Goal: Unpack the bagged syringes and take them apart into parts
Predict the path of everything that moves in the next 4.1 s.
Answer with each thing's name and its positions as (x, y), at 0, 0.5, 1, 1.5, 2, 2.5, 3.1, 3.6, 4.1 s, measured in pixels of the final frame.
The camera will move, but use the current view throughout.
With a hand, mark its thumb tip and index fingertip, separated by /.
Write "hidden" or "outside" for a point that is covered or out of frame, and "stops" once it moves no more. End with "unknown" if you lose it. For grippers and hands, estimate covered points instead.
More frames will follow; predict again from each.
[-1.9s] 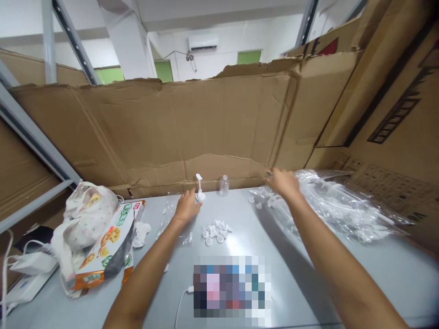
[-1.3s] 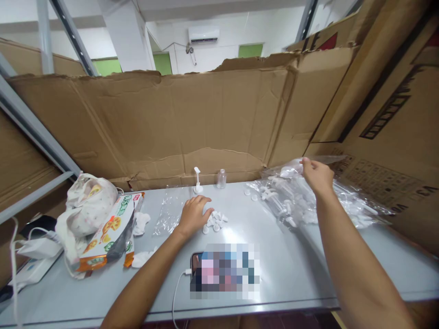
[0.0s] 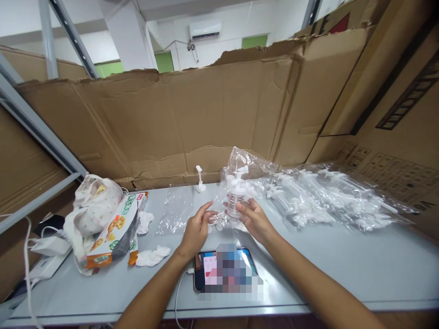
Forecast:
clear plastic bag: (240, 187) (242, 191) (229, 227) (237, 234) (241, 242) (245, 246) (244, 226) (226, 197) (232, 199)
clear syringe barrel: (234, 203) (239, 205) (238, 239) (251, 238) (248, 244) (255, 250) (245, 222) (219, 193) (232, 200)
white syringe plunger: (239, 177) (241, 179) (215, 225) (224, 228) (222, 231) (231, 241) (220, 222) (209, 208) (216, 207)
left hand: (210, 213)/(212, 203) (211, 217)/(212, 225) (197, 207)/(198, 201) (188, 202)/(189, 207) (198, 212)/(202, 208) (205, 220)/(211, 221) (198, 205)/(194, 211) (192, 199)/(192, 206) (203, 203)/(208, 200)
right hand: (236, 204)/(236, 195) (243, 196)/(238, 197) (232, 226)/(230, 230) (245, 227)/(244, 226) (246, 238)/(243, 238) (247, 243)/(248, 247) (258, 200)/(236, 206) (236, 217)/(227, 197) (241, 198)/(241, 199)

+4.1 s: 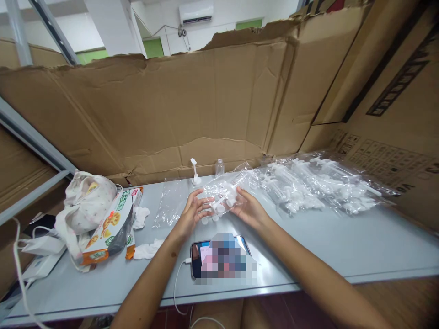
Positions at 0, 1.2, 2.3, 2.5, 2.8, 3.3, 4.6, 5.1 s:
clear plastic bag: (226, 190) (230, 189) (237, 184) (236, 183) (238, 183) (243, 179) (253, 178) (258, 168)
clear syringe barrel: (226, 191) (229, 189) (233, 180) (233, 179) (234, 180) (235, 178) (195, 190) (172, 198)
white syringe plunger: (211, 198) (210, 196) (206, 186) (203, 185) (204, 186) (202, 191) (166, 200) (157, 214)
left hand: (197, 195)/(203, 192) (206, 199)/(210, 195) (189, 198)/(197, 196) (187, 191)/(191, 185) (190, 186)/(189, 184) (188, 195)/(193, 191) (155, 202)/(153, 200) (154, 222)/(152, 216)
right hand: (236, 189)/(235, 190) (239, 186)/(241, 188) (249, 180)/(246, 180) (249, 180)/(247, 182) (252, 178)/(250, 183) (255, 176)/(251, 177) (259, 174)/(255, 174) (259, 171)/(253, 169)

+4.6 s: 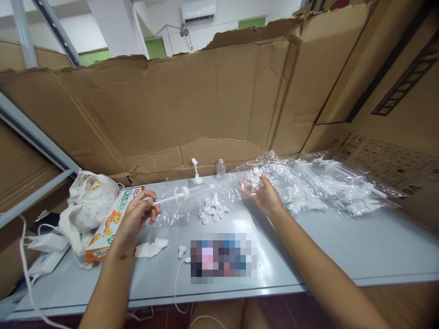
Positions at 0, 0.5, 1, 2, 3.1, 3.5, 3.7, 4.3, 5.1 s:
clear plastic bag: (254, 178) (259, 169) (262, 167) (259, 168) (257, 174) (260, 171) (258, 164) (251, 157) (270, 149)
clear syringe barrel: (195, 190) (173, 198) (183, 205) stops
white syringe plunger: (167, 199) (158, 213) (163, 232) stops
small white nozzle tip: (182, 251) (182, 251) (183, 248) (204, 205) hidden hidden hidden hidden hidden
left hand: (155, 201)/(154, 199) (155, 221)/(153, 215) (183, 250)/(188, 238) (207, 209)/(209, 200) (223, 211)/(225, 206) (223, 198)/(225, 199) (221, 189)/(220, 184) (220, 189)/(216, 191) (212, 200)/(214, 194)
right hand: (260, 175)/(256, 174) (260, 171)/(254, 169) (265, 169)/(258, 166) (254, 176)/(251, 169) (256, 175)/(253, 171) (254, 176)/(252, 171) (254, 176)/(252, 169) (246, 185)/(243, 170) (260, 174)/(253, 170)

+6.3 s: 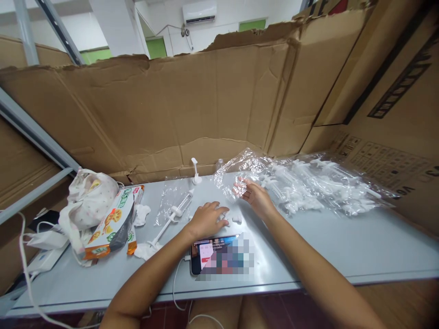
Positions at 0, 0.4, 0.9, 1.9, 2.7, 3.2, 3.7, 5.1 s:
clear plastic bag: (241, 172) (224, 203) (227, 176) (205, 174) (209, 178) (205, 184) (207, 179) (204, 189)
left hand: (228, 222)/(229, 211) (221, 216)/(223, 208) (207, 190)/(201, 180) (207, 212)/(200, 188) (195, 203)/(188, 189) (200, 206)/(190, 188) (201, 216)/(195, 187) (200, 208)/(189, 181)
right hand: (244, 185)/(240, 179) (230, 195)/(223, 193) (239, 187)/(233, 188) (224, 209)/(230, 176) (223, 204)/(216, 198) (223, 207)/(213, 199) (228, 202)/(228, 177) (223, 205)/(217, 189)

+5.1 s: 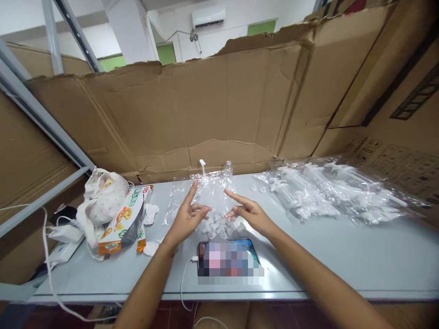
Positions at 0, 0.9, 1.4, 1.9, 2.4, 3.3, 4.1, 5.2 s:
clear plastic bag: (213, 190) (157, 177) (161, 185) (180, 200) stops
clear syringe barrel: hidden hidden (185, 211) (248, 185) (252, 187) (247, 192) (226, 206) (230, 203)
white syringe plunger: (170, 231) (170, 231) (176, 239) (261, 182) (268, 179) (264, 178) (246, 198) (251, 196)
left hand: (208, 209)/(198, 182) (151, 190)/(144, 179) (158, 191)/(157, 184) (172, 203)/(174, 195) (197, 221)/(201, 214) (213, 214)/(217, 208) (214, 212)/(211, 217) (216, 214)/(212, 209)
right hand: (232, 207)/(225, 191) (191, 218)/(179, 209) (191, 214)/(176, 212) (245, 193)/(248, 171) (255, 190)/(263, 170) (255, 188)/(260, 174) (240, 202)/(240, 195) (243, 203)/(243, 192)

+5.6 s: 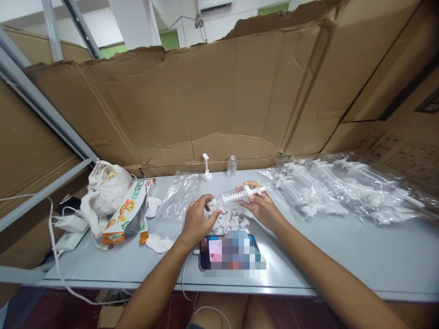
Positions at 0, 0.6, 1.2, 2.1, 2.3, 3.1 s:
clear syringe barrel: (234, 196) (239, 192) (236, 194) (229, 207) (231, 213) (194, 187)
white syringe plunger: (255, 191) (260, 188) (258, 188) (247, 199) (250, 200) (247, 186)
left hand: (217, 209)/(214, 201) (213, 203)/(211, 214) (219, 213)/(217, 198) (225, 216)/(224, 201) (231, 223)/(226, 206) (198, 197)/(194, 183)
right hand: (247, 197)/(247, 187) (253, 193)/(251, 182) (251, 192)/(249, 183) (243, 192)/(238, 199) (245, 194)/(240, 197) (261, 182)/(261, 184)

